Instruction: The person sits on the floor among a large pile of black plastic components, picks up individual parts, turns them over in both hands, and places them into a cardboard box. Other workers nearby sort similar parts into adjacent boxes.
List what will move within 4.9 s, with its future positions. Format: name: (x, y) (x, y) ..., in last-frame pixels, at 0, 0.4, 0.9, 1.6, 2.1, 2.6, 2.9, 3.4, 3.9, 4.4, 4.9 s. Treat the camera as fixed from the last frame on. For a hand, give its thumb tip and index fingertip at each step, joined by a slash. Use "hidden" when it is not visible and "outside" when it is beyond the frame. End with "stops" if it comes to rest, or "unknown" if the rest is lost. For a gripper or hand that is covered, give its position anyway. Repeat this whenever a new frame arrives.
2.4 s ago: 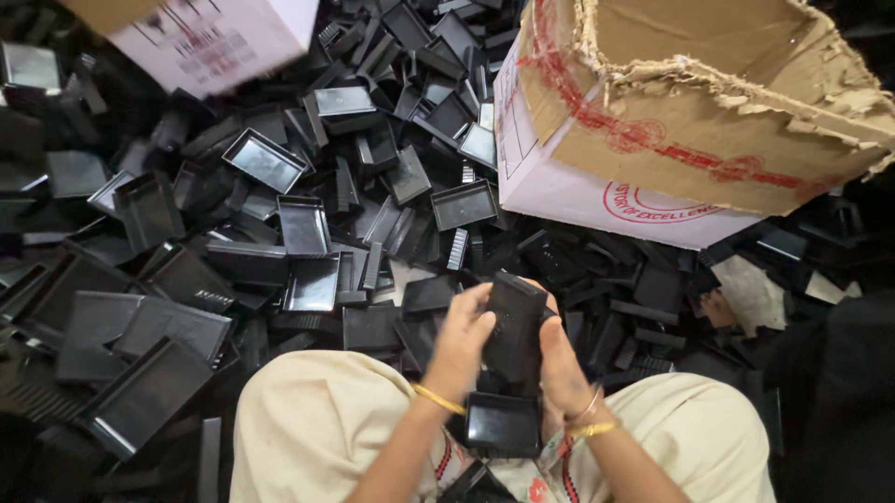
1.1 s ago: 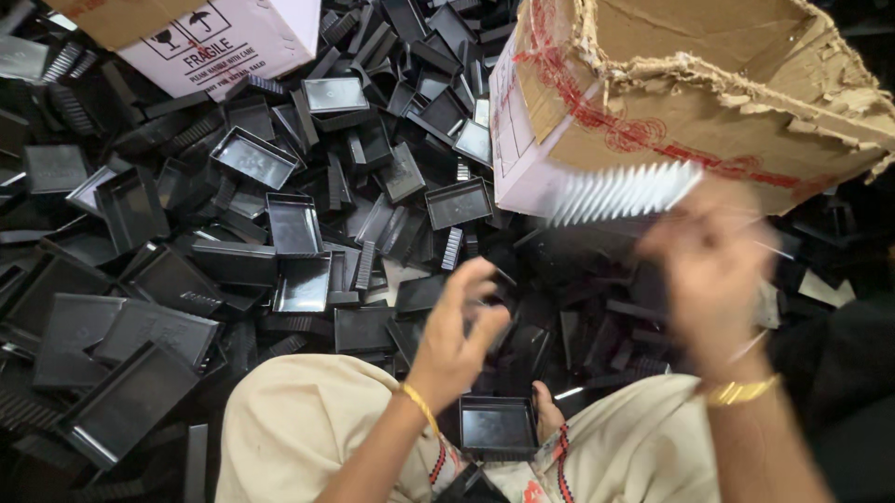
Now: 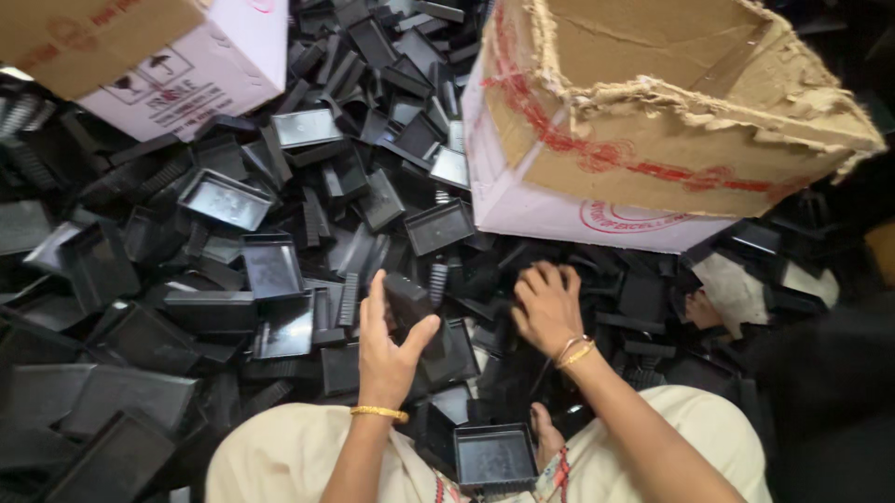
black ribbed plastic case: (408, 303) (461, 347) (439, 341) hidden hidden hidden hidden hidden hidden hidden hidden
black ribbed plastic tray: hidden hidden hidden hidden hidden (559, 337) (562, 329) (529, 334) (529, 351) (730, 72) hidden
black plastic lid: hidden hidden hidden hidden hidden hidden (545, 271) (505, 355) (523, 345) (730, 66) hidden
left hand: (435, 320)/(381, 270) (458, 359)/(432, 301) (424, 347)/(399, 310) (451, 323)/(448, 310) (518, 268)/(517, 242) (521, 244)/(514, 230) (546, 294)/(526, 277) (530, 395)/(517, 344) (521, 402)/(513, 344) (464, 328)/(458, 300) (478, 372)/(478, 357)
right hand: (513, 310)/(519, 298) (483, 380)/(479, 313) (447, 392)/(456, 348) (509, 284)/(539, 251) (579, 319)/(605, 290) (590, 340)/(600, 305) (596, 330)/(601, 298) (543, 374)/(536, 314) (560, 357)/(556, 307) (690, 155)/(735, 119) (531, 371)/(500, 340)

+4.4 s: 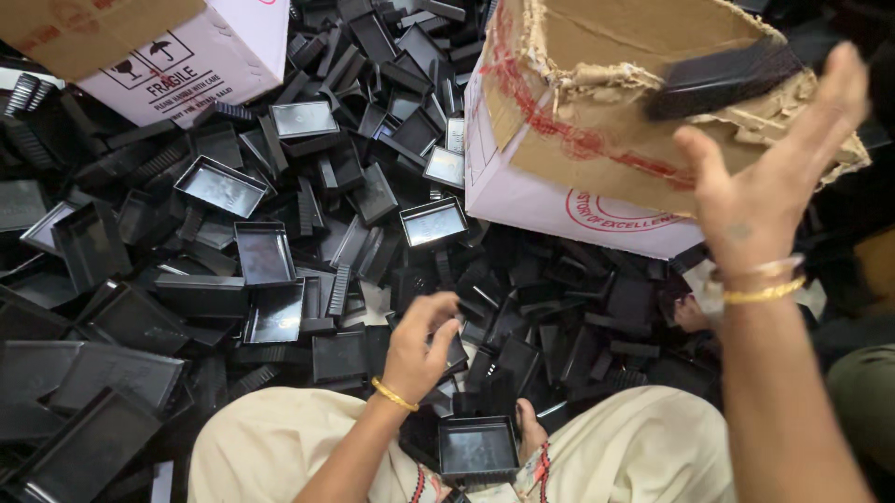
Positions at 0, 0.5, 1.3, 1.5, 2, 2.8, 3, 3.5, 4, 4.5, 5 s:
shallow black plastic tray: (477, 447) (477, 447) (477, 447) (477, 447) (477, 447) (547, 342) (522, 338) (515, 353) (513, 353) (534, 340) (516, 357)
black ribbed plastic tray: hidden (517, 303) (626, 308) (658, 309) (684, 312) (565, 329) (533, 336) (529, 357) (523, 354) (541, 345) (519, 351)
left hand: (457, 323)/(452, 296) (470, 368)/(470, 354) (485, 372)/(528, 348) (501, 383)/(528, 333) (640, 206)/(641, 192) (561, 370)/(545, 336) (536, 388)/(509, 347) (517, 389)/(514, 338) (516, 398)/(517, 337) (505, 376)/(508, 328) (511, 367)/(470, 362)
right hand: (683, 159)/(728, 125) (523, 369)/(493, 338) (636, 338)/(654, 308) (700, 335)/(682, 299) (725, 341)/(682, 299) (568, 332)/(577, 298) (528, 349)/(540, 301) (552, 361)/(546, 305) (536, 376)/(539, 316) (571, 342)/(559, 304) (533, 369)/(540, 340)

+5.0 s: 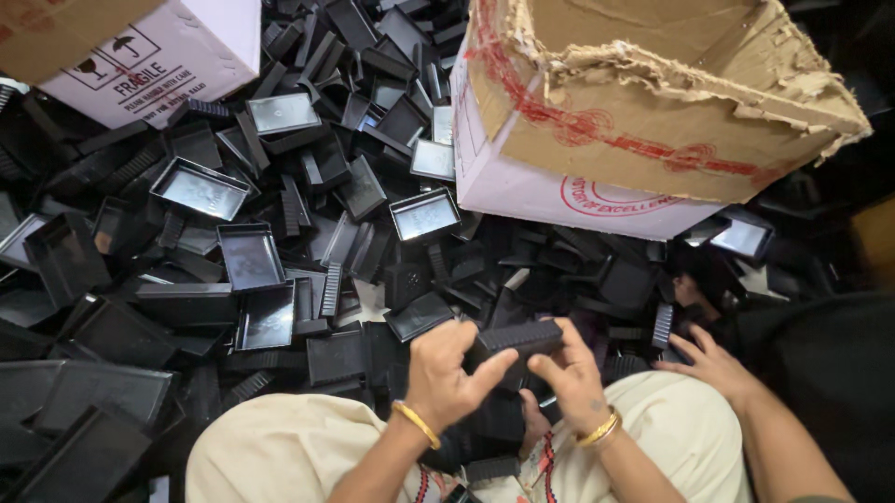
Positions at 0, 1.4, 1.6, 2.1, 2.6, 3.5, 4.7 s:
black ribbed plastic tray: hidden (554, 294) (615, 313) (553, 334) (541, 327) (530, 321) hidden
black plastic lid: hidden hidden hidden hidden (512, 338) (527, 324) hidden
left hand: (510, 358)/(468, 356) (476, 276)/(482, 256) (468, 289)/(484, 263) (475, 307)/(463, 262) (529, 374)/(516, 307) (513, 356)/(500, 311) (438, 248)/(433, 217)
right hand: (533, 358)/(539, 328) (601, 296)/(595, 286) (632, 306)/(635, 280) (577, 297)/(567, 276) (551, 353)/(571, 269) (547, 327)/(547, 285) (486, 326)/(502, 282)

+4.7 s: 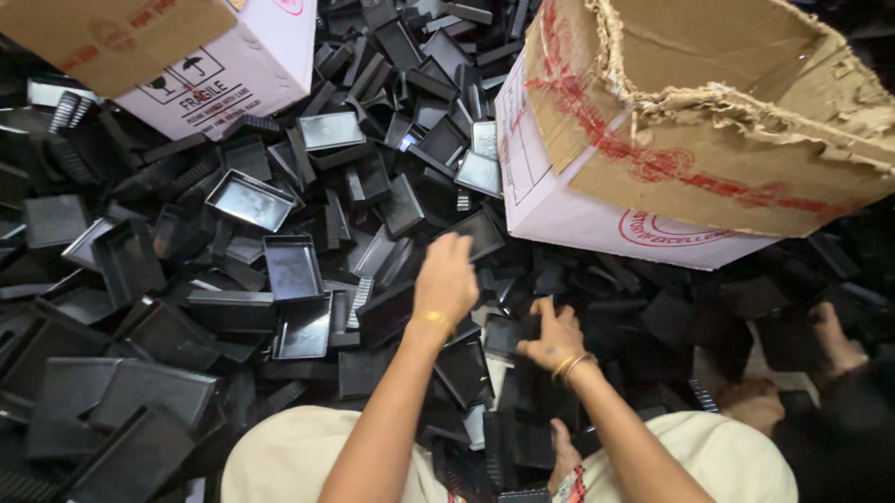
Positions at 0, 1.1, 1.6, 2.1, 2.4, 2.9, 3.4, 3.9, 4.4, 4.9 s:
black ribbed plastic tray: hidden (555, 350) (542, 351) (520, 363) (522, 361) (519, 350) (527, 340) outside hidden hidden
black plastic lid: hidden hidden hidden (501, 336) (495, 345) (514, 346) (527, 343) outside hidden hidden
left hand: (471, 266)/(468, 235) (461, 292)/(437, 252) (399, 282)/(409, 264) (493, 376)/(499, 346) (500, 369)/(487, 317) (516, 394)/(522, 343) (513, 369)/(507, 325) (516, 342)/(524, 333) (520, 342)/(522, 325) (523, 378)/(528, 325)
right hand: (515, 347)/(534, 303) (550, 349)/(575, 312) (541, 350)/(560, 314) (541, 361)/(540, 311) (545, 381)/(544, 305) (543, 387)/(548, 305) (542, 353)/(544, 313) (690, 124)/(711, 119) (588, 290)/(585, 276) (699, 319)/(663, 315)

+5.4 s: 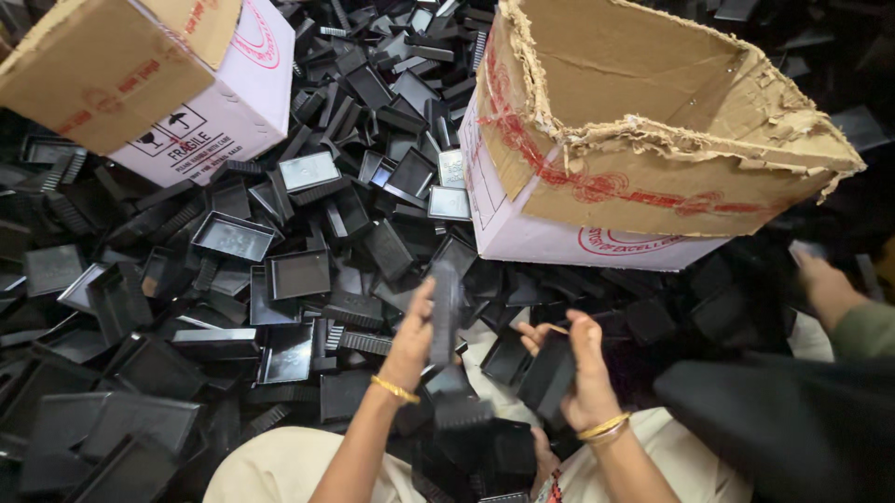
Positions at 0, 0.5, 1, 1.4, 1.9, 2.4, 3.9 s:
black ribbed plastic tray: (548, 373) (509, 351) (518, 342) (668, 141) hidden hidden hidden
black ribbed plastic lid: (445, 314) (518, 414) (518, 342) (668, 141) hidden hidden hidden
black ribbed plastic tray: hidden hidden hidden (498, 357) (501, 365) (521, 334) (505, 348)
black plastic lid: hidden hidden hidden hidden hidden (470, 339) (514, 353)
left hand: (438, 322)/(433, 278) (506, 413)/(505, 353) (510, 371)/(493, 335) (441, 343)/(439, 324) (473, 354)/(467, 348) (470, 351)/(461, 344) (491, 377)/(483, 344)
right hand: (587, 317)/(565, 311) (551, 336)/(528, 291) (589, 297)/(536, 321) (771, 127)/(751, 122) (521, 373)/(502, 346) (540, 363)/(536, 304) (528, 354)/(526, 327)

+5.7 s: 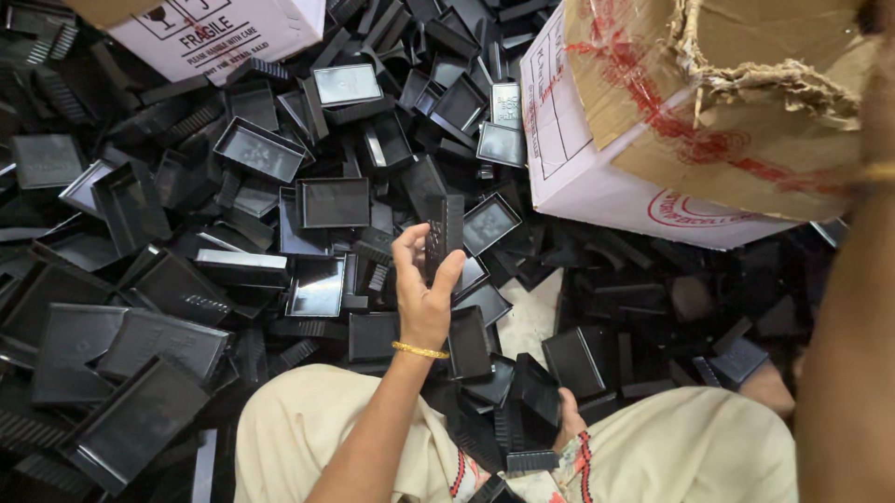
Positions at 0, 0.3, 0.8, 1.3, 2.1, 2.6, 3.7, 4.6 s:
black plastic lid: (443, 238) (437, 230) (500, 254) (552, 311) outside hidden hidden hidden
black ribbed plastic tray: hidden hidden (537, 311) (572, 307) outside hidden hidden hidden
black plastic lid: hidden hidden (415, 281) (415, 281) (415, 281) (425, 277) (525, 311) (550, 290)
black ribbed plastic tray: hidden hidden hidden hidden hidden (489, 373) (546, 304) (550, 285)
left hand: (459, 256)/(429, 228) (454, 251)/(421, 222) (504, 298)/(487, 251) (546, 359)/(548, 297) (502, 285)/(492, 267) (477, 305)/(465, 290) (529, 342)/(533, 287) (535, 315)/(530, 279)
right hand: (784, 96)/(840, 32) (522, 283)/(497, 262) (532, 332)/(541, 291) (581, 347)/(613, 262) (835, 91)/outside (516, 394)/(513, 354) (556, 348)/(584, 251) (573, 300)/(569, 273)

